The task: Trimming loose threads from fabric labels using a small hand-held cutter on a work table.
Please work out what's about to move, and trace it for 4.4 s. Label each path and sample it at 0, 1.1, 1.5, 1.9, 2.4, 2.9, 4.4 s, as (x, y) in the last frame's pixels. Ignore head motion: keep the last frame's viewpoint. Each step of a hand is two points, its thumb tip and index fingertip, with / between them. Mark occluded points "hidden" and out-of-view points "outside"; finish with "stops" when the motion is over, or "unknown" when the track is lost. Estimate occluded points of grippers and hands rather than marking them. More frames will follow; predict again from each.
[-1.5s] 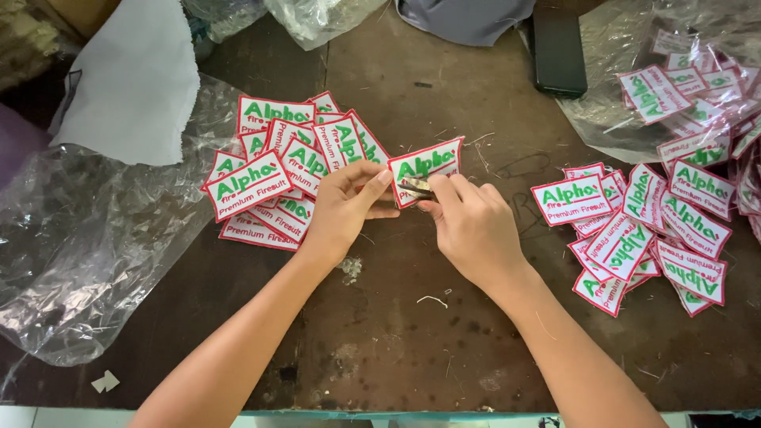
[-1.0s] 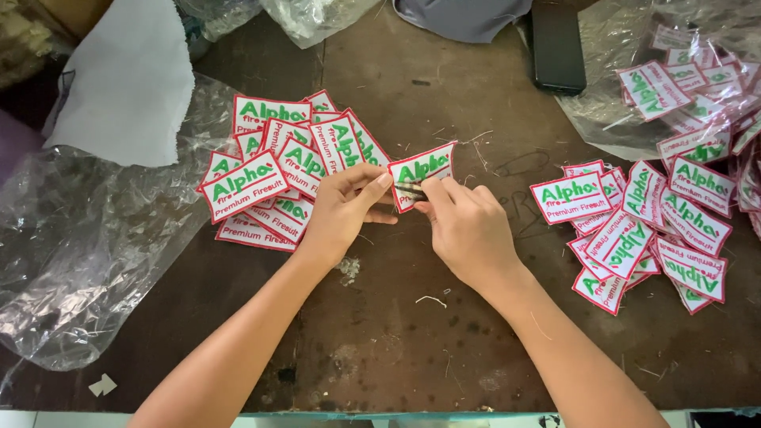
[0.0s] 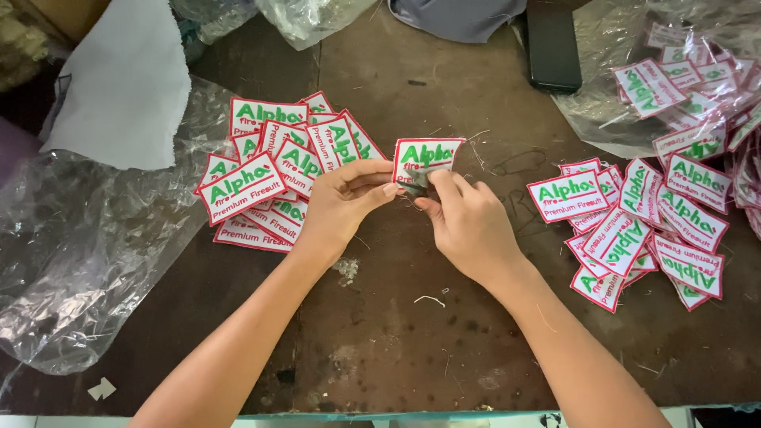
small thread snips with yellow handle: (419, 185) (466, 184) (455, 176) (418, 189) (420, 186) (414, 188) (422, 183)
red-bordered Alpha fabric label: (426, 163) (407, 184) (382, 161) (383, 160) (395, 162) (396, 162) (371, 160)
left hand: (398, 188)/(394, 164) (408, 198)/(411, 184) (384, 176)/(386, 173) (383, 175)/(384, 177) (394, 186)/(393, 181) (394, 187)/(390, 174) (384, 184)/(378, 162)
right hand: (420, 203)/(433, 187) (432, 179)/(434, 183) (429, 186)/(461, 161) (411, 209)/(434, 199) (414, 202)/(433, 199) (410, 205)/(428, 198) (420, 199)/(437, 192)

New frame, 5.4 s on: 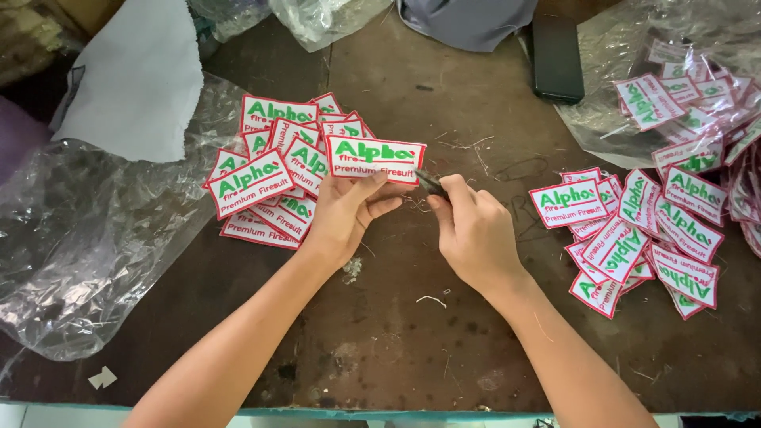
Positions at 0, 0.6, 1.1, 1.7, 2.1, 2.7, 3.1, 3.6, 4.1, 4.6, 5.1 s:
small thread snips with yellow handle: (433, 185) (422, 197) (435, 181) (429, 182) (430, 182) (429, 182) (427, 184) (426, 187) (437, 180) (477, 194) (443, 175)
red-bordered Alpha fabric label: (375, 160) (368, 151) (375, 151) (379, 154) (378, 150) (380, 144) (383, 153) (381, 150) (378, 152) (405, 170) (381, 156)
left hand: (384, 176)/(378, 156) (370, 171)/(363, 153) (370, 174)/(367, 158) (377, 174)/(377, 153) (379, 170)/(379, 150) (393, 178)/(382, 152) (400, 184)/(386, 158) (398, 182)/(383, 155) (399, 183)/(384, 158) (418, 205)/(410, 181) (395, 190)/(387, 171)
right hand: (432, 198)/(441, 199) (423, 210)/(433, 203) (430, 200)/(447, 185) (428, 200)/(444, 188) (428, 199)/(443, 195) (426, 199)/(444, 190) (426, 199)/(441, 194) (423, 202)/(439, 197) (438, 194)/(449, 195) (453, 179)/(456, 198) (451, 180)/(448, 197)

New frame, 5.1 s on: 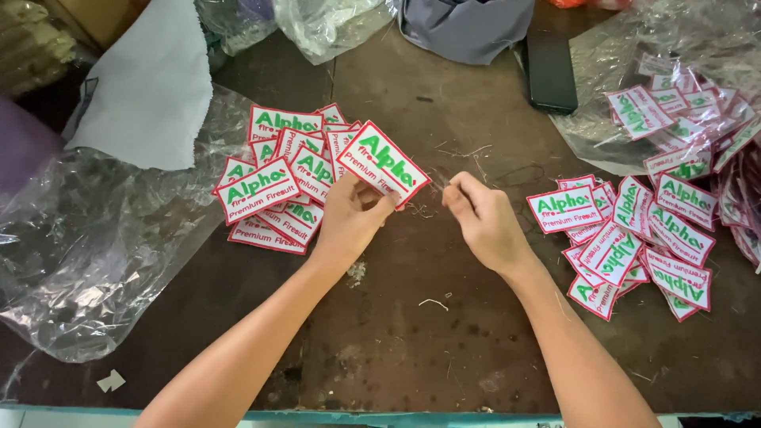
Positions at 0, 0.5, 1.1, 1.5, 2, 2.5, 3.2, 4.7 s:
small thread snips with yellow handle: (444, 182) (439, 187) (454, 189) (464, 190) (465, 196) (474, 188) (478, 187) (420, 194)
red-bordered Alpha fabric label: (383, 164) (389, 169) (390, 169) (395, 171) (401, 185) (410, 185) (395, 162) (407, 166)
left hand: (397, 197)/(389, 178) (402, 201)/(396, 183) (402, 204)/(396, 181) (412, 203)/(402, 181) (409, 201)/(404, 205) (386, 176)/(401, 195) (365, 163)/(391, 164) (389, 184)/(390, 172)
right hand: (451, 187)/(448, 204) (447, 186)/(450, 215) (445, 189)/(447, 216) (451, 188)/(446, 195) (442, 190)/(439, 207) (453, 183)/(449, 197) (435, 197)/(439, 198) (423, 211)/(436, 195)

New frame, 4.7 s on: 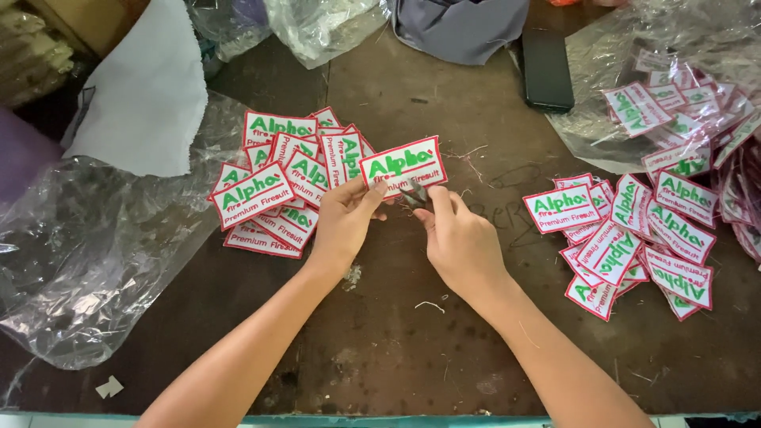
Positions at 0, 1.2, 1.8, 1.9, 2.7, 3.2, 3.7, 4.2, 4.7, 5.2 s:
small thread snips with yellow handle: (416, 196) (415, 204) (415, 208) (419, 203) (514, 196) (524, 173) (478, 194) (473, 195) (477, 196) (484, 191)
red-bordered Alpha fabric label: (403, 168) (411, 191) (406, 189) (406, 184) (300, 159) (292, 170) (249, 176) (211, 196) stops
red-bordered Alpha fabric label: (561, 208) (561, 208) (561, 208) (561, 208) (579, 206) (571, 158) (520, 169) (516, 168) (518, 168) (441, 197)
pile of Alpha fabric labels: (291, 182) (291, 182) (291, 182) (291, 182) (291, 182) (304, 187) (286, 185) (284, 184) (274, 186) (273, 186)
left hand: (385, 186)/(386, 175) (390, 191)/(388, 169) (383, 187)/(385, 170) (380, 184)/(382, 169) (337, 177)/(338, 146) (422, 239)/(412, 200) (372, 197)/(360, 167) (416, 216)/(394, 178) (395, 206)/(364, 158) (430, 245)/(430, 192)
right hand: (419, 213)/(432, 196) (417, 217)/(431, 210) (416, 217)/(430, 210) (419, 214)/(433, 208) (522, 219)/(536, 211) (505, 177)/(533, 171) (462, 193)/(484, 190) (466, 198)/(479, 191) (464, 192)/(481, 190) (443, 193)/(443, 202)

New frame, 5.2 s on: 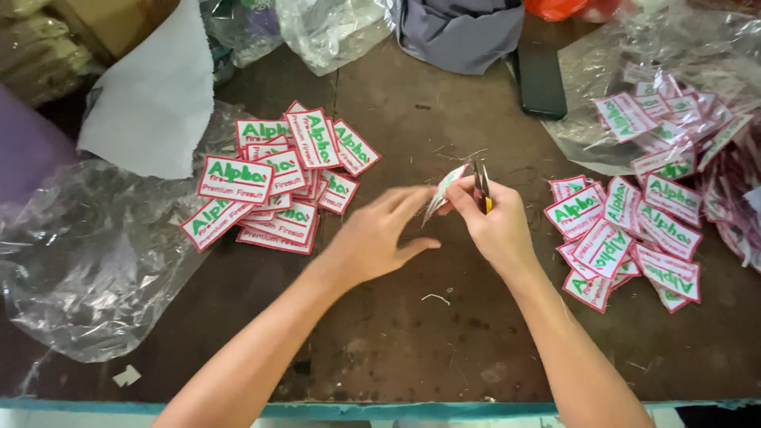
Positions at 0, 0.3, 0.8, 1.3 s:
small thread snips with yellow handle: (483, 188) (482, 203) (457, 191) (423, 202)
red-bordered Alpha fabric label: (445, 191) (432, 199) (422, 184) (419, 177)
left hand: (433, 239)/(433, 189) (405, 203)/(409, 189) (389, 189)/(397, 184) (391, 185)/(400, 175)
right hand: (445, 191)/(445, 199) (458, 191)/(459, 178) (443, 201)/(474, 179) (425, 217)/(442, 202)

